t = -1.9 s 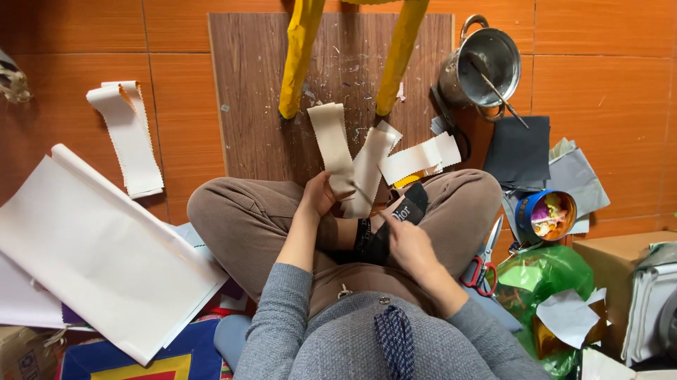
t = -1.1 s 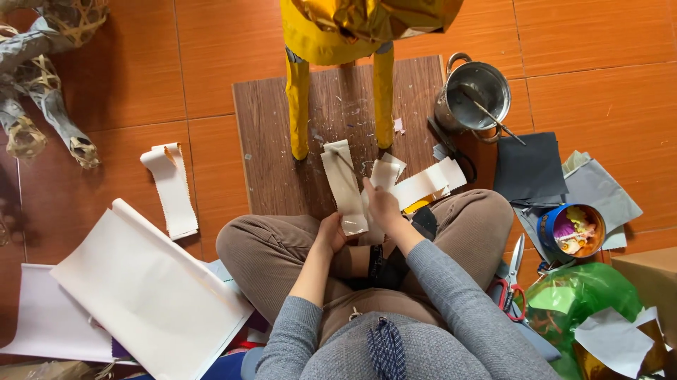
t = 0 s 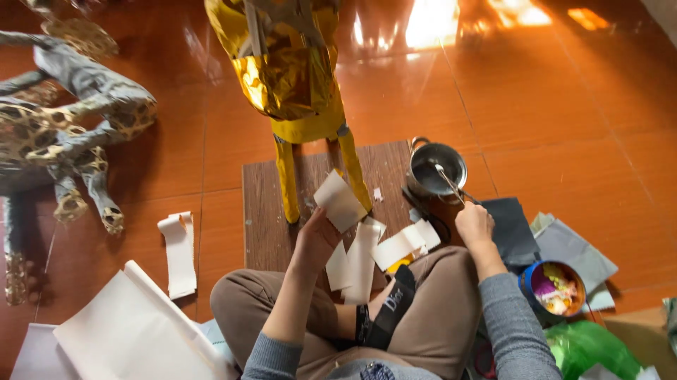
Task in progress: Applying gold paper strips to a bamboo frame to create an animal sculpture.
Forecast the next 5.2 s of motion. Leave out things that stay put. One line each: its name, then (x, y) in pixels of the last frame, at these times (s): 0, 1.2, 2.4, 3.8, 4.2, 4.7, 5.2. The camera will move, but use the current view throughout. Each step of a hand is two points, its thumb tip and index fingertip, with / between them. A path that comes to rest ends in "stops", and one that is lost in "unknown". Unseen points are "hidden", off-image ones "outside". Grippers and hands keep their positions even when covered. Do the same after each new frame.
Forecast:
wooden glue stick: (451, 183) (433, 187) stops
yellow paper strip with white back: (338, 199) outside outside outside outside hidden hidden
yellow paper strip with white back: (337, 266) (337, 266) (337, 266) (337, 266) (337, 266) (337, 266) (327, 238)
left hand: (320, 208)/(333, 198) outside (232, 12)/(252, 3) (258, 18)/(261, 4) (227, 27)/outside (229, 68)/(217, 19) (333, 255)/(311, 254)
right hand: (465, 208)/(466, 206) outside outside (347, 5)/(331, 4) (384, 23)/outside (389, 71)/(369, 24) (366, 250)/(360, 250)

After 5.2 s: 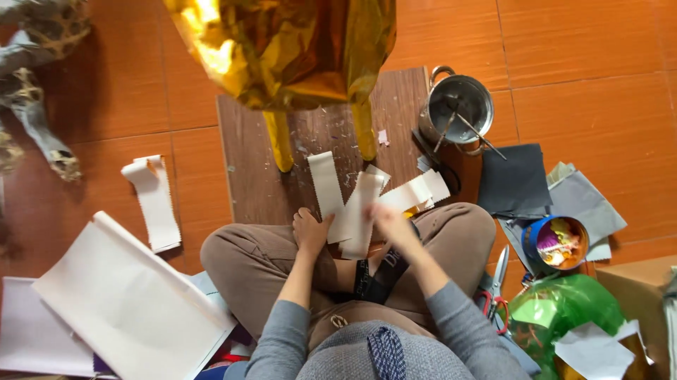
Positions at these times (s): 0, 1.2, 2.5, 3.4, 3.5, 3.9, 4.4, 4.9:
wooden glue stick: (445, 131) (418, 213) (362, 225) (412, 228) (438, 189) (456, 178) stops
yellow paper strip with white back: (328, 194) (337, 219) (335, 214) (341, 190) (342, 190) (362, 191) (346, 237) hidden
left hand: (334, 212)/(311, 209) (340, 239)/(343, 234) (337, 242)/(342, 239) (333, 194)/(345, 189) (335, 193)/(348, 186) (342, 184)/(360, 176) (324, 220)/(309, 204) unknown
right hand: (372, 212)/(365, 211) (440, 242)/(430, 227) (378, 244)/(369, 229) (437, 258)/(426, 238) (461, 232)/(454, 214) (396, 205)/(386, 204) (405, 213)/(406, 212) unknown

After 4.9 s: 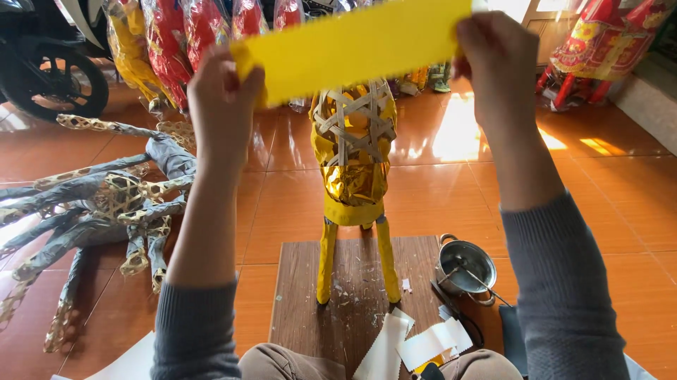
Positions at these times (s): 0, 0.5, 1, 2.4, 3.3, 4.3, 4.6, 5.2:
wooden glue stick: (451, 274) (451, 274) (451, 274) hidden (446, 246) (462, 276) (427, 313) (357, 302)
yellow paper strip with white back: hidden hidden hidden (381, 319) (375, 346) (364, 332) (370, 337) (362, 334)
left hand: (260, 70)/(256, 61) (280, 93)/(294, 88) (305, 104)/(309, 90) (297, 131)/(328, 111) (375, 367)/(356, 348) (351, 336)/(346, 336) (355, 339)/(356, 341) (360, 355)/(360, 352)
right hand: (460, 26)/(454, 31) (420, 75)/(399, 73) (398, 95)/(382, 88) (407, 131)/(400, 99) (439, 257)/(437, 254) (479, 313)/(476, 303) (454, 351)/(447, 342) (384, 342)/(376, 323)

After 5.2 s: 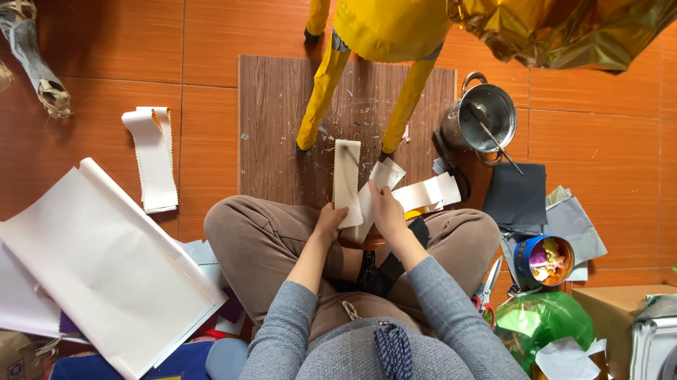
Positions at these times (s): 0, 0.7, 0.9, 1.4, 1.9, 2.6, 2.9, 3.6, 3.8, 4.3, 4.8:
wooden glue stick: (361, 169) (367, 240) (383, 234) (351, 157) (388, 150) (486, 130) (469, 134) stops
yellow paper strip with white back: (347, 183) (345, 178) (344, 180) (346, 176) (347, 171) (372, 154) (380, 144) (394, 141) (398, 163) hidden hidden
left hand: (347, 206)/(347, 202) (341, 196)/(350, 196) (339, 197)/(347, 197) (344, 195)/(355, 195) (343, 182)/(355, 184) (351, 140)/(365, 142) (363, 132)/(382, 136) (355, 150)/(379, 158) (383, 172)/(379, 143) unknown
right hand: (378, 201)/(372, 182) (395, 267)/(389, 252) (408, 260)/(403, 249) (371, 184)/(369, 172) (406, 188)/(406, 171) (504, 164)/(508, 145) (397, 147)/(408, 106) (434, 158)/(442, 155) (468, 152)/(470, 152) unknown

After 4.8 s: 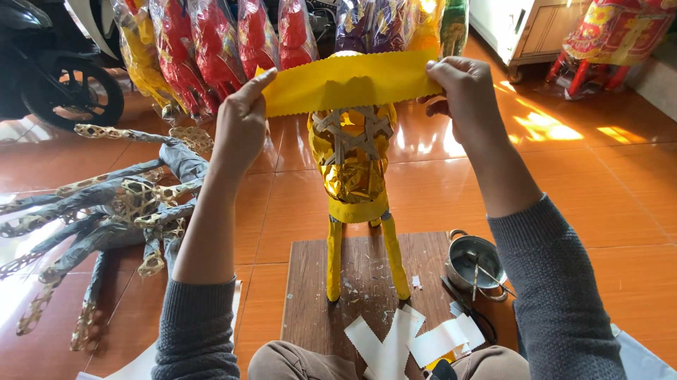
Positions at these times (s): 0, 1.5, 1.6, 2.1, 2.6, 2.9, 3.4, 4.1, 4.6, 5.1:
wooden glue stick: (475, 281) (475, 281) (475, 281) (475, 281) (475, 281) (475, 281) (475, 281) (467, 258) (454, 281) (378, 312)
yellow paper strip with white back: (366, 342) (366, 342) (366, 342) (366, 342) (366, 342) (366, 342) (363, 330) (370, 355) (349, 308) (358, 317)
left hand: (260, 95)/(273, 71) (312, 117)/(318, 89) (317, 115)/(321, 93) (321, 121)/(311, 92) (300, 134)/(337, 121) (301, 135)/(320, 123) (338, 315)/(338, 308) (353, 335)/(355, 329) (343, 326)/(343, 326) (359, 335)/(358, 332)
right hand: (433, 62)/(425, 73) (393, 93)/(383, 98) (391, 97)/(380, 96) (390, 104)/(390, 92) (414, 105)/(382, 81) (424, 97)/(376, 91) (374, 326)/(375, 324) (473, 277)/(474, 272) (469, 308)/(463, 299) (392, 328)/(390, 319)

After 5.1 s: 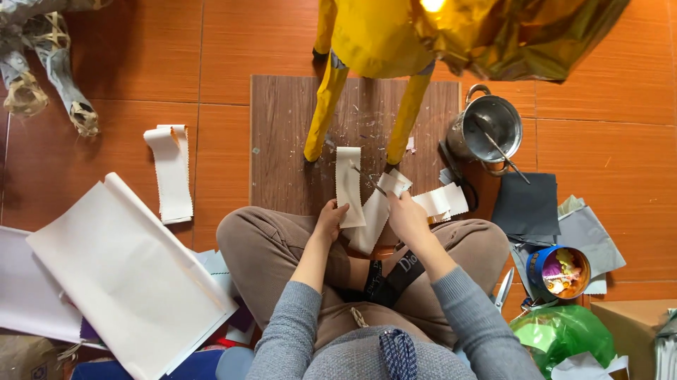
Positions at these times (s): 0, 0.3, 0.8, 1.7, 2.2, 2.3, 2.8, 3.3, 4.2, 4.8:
wooden glue stick: (373, 184) (363, 185) (381, 233) (393, 166) (476, 162) hidden hidden hidden hidden hidden
yellow paper strip with white back: (349, 187) (346, 186) (345, 178) (349, 182) (352, 212) (357, 222) (364, 247) (533, 339) hidden hidden
left hand: (348, 203)/(346, 198) (348, 212)/(351, 207) (340, 201)/(349, 200) (345, 202)/(352, 199) (348, 200)/(361, 196) (346, 200)/(357, 199) (356, 236)/(340, 208) (303, 232)/(306, 227) outside outside
right hand: (393, 206)/(390, 195) (384, 216)/(376, 196) (404, 259)/(399, 250) (413, 203)/(411, 189) (478, 172)/(486, 161) (451, 169)/(457, 153) (398, 203)/(399, 201) (590, 172)/(583, 176) outside outside

